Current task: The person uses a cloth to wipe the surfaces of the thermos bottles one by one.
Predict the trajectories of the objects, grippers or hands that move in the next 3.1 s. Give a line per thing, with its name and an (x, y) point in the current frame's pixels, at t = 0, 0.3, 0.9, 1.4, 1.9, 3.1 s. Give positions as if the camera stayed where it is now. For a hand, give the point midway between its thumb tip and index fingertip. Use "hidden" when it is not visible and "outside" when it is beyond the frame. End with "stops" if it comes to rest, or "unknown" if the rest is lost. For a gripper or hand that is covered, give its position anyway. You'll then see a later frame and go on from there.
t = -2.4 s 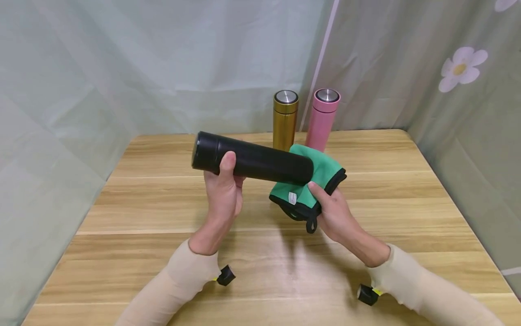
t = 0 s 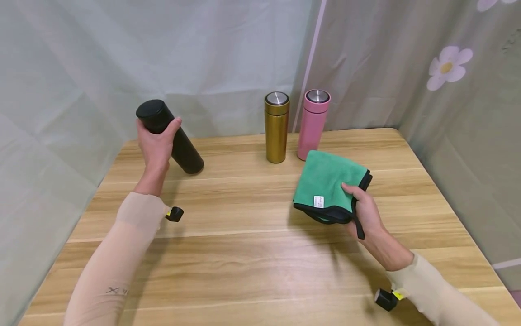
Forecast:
green cloth with black trim: (331, 187) (331, 187) (331, 185) (331, 184) (336, 183) (343, 179)
left hand: (157, 114) (157, 115) (162, 113) (163, 113) (153, 114) (244, 120)
right hand: (331, 180) (331, 179) (332, 178) (332, 176) (340, 172) (348, 166)

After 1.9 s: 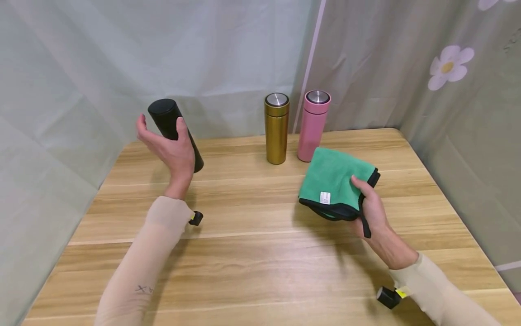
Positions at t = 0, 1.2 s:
left hand: (152, 116) (243, 121)

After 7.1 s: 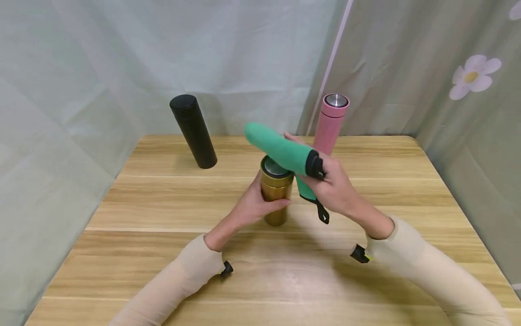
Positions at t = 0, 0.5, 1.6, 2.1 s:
green cloth with black trim: hidden (284, 167) (280, 187) (268, 170)

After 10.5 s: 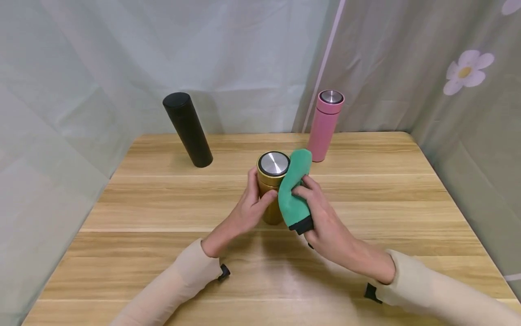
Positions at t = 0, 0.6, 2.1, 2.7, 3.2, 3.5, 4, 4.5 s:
green cloth with black trim: (293, 193) (288, 208) (298, 202) (275, 212) (268, 218) (263, 223) (260, 222) (281, 219)
left hand: (264, 175) (265, 176) (260, 175) (256, 168) (258, 165) (259, 165) stops
right hand: (292, 206) (285, 221) (297, 205) (273, 222) (264, 225) (265, 227) (264, 226) (283, 211)

